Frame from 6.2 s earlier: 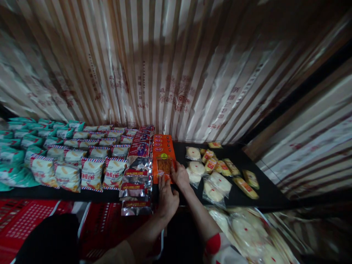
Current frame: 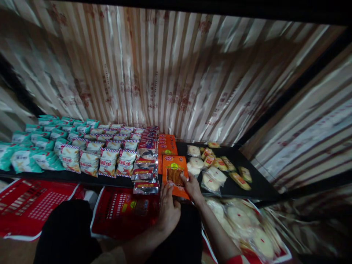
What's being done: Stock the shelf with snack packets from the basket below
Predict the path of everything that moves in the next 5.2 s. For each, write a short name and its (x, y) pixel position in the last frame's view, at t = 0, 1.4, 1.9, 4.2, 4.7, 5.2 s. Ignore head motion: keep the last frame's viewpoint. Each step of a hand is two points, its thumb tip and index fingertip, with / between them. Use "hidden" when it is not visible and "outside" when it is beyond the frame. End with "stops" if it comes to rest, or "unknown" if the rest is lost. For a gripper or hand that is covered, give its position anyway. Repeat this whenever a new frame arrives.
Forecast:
orange snack packet: (175, 176) (170, 166) stops
orange snack packet: (140, 205) hidden hidden hidden (134, 207) (124, 227)
left hand: (172, 204)/(172, 186) (172, 187)/(169, 174) (172, 187)/(168, 174) unknown
right hand: (182, 173)/(180, 173) (177, 166)/(177, 164) (169, 163)/(172, 156) unknown

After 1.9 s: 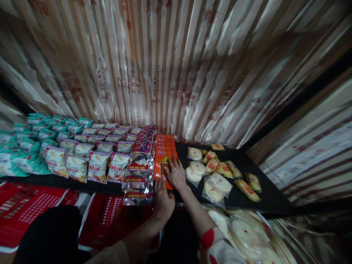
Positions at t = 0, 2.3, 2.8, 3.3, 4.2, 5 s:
orange snack packet: hidden hidden (125, 216) (107, 248) (176, 218) (169, 179)

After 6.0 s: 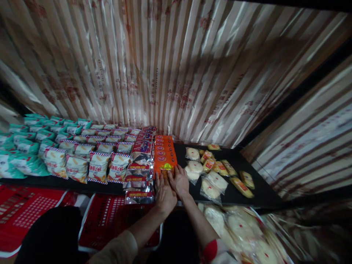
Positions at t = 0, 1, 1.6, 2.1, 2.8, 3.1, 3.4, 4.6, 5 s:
orange snack packet: (167, 176) (167, 173) (168, 176) (139, 167) hidden hidden hidden hidden hidden
left hand: (170, 190)/(167, 173) (173, 179)/(162, 171) unknown
right hand: (170, 172)/(175, 167) (170, 171)/(175, 166) (174, 171)/(176, 166) (135, 158)/(138, 149) (38, 147)/(45, 147) (21, 157)/(27, 150) (26, 155)/(25, 151) (22, 160)/(17, 159) outside

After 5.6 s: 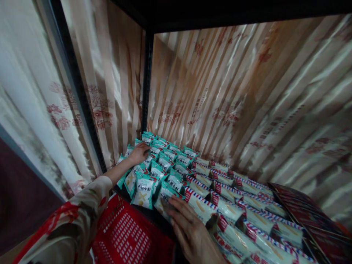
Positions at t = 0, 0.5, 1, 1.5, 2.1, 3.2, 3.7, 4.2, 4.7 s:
left hand: (148, 153)/(152, 150) (157, 148)/(160, 149) (158, 144)/(161, 145) (162, 143)/(164, 143) (143, 203)/(131, 187) (148, 194)/(138, 183) (147, 196)/(137, 186) (170, 224)/(170, 209) (167, 219)/(169, 207)
right hand: (173, 222)/(164, 212) (169, 166)/(167, 163) (167, 164)/(165, 167) (168, 164)/(167, 168) (163, 172)/(162, 171) (171, 156)/(171, 158) (175, 158)/(172, 155) (170, 195)/(174, 190) (177, 178)/(178, 176)

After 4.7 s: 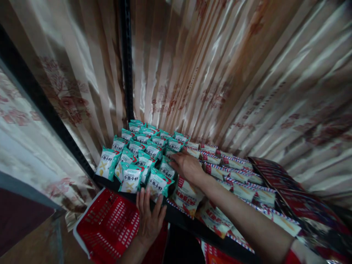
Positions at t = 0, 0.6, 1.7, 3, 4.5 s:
left hand: (162, 205)/(163, 194) (161, 200)/(167, 192) (167, 195)/(171, 187) (166, 194)/(171, 187) (167, 211)/(175, 204)
right hand: (170, 164)/(170, 163) (164, 160)/(166, 159) (179, 144)/(179, 144) (192, 143)/(190, 140) (202, 220)/(192, 206)

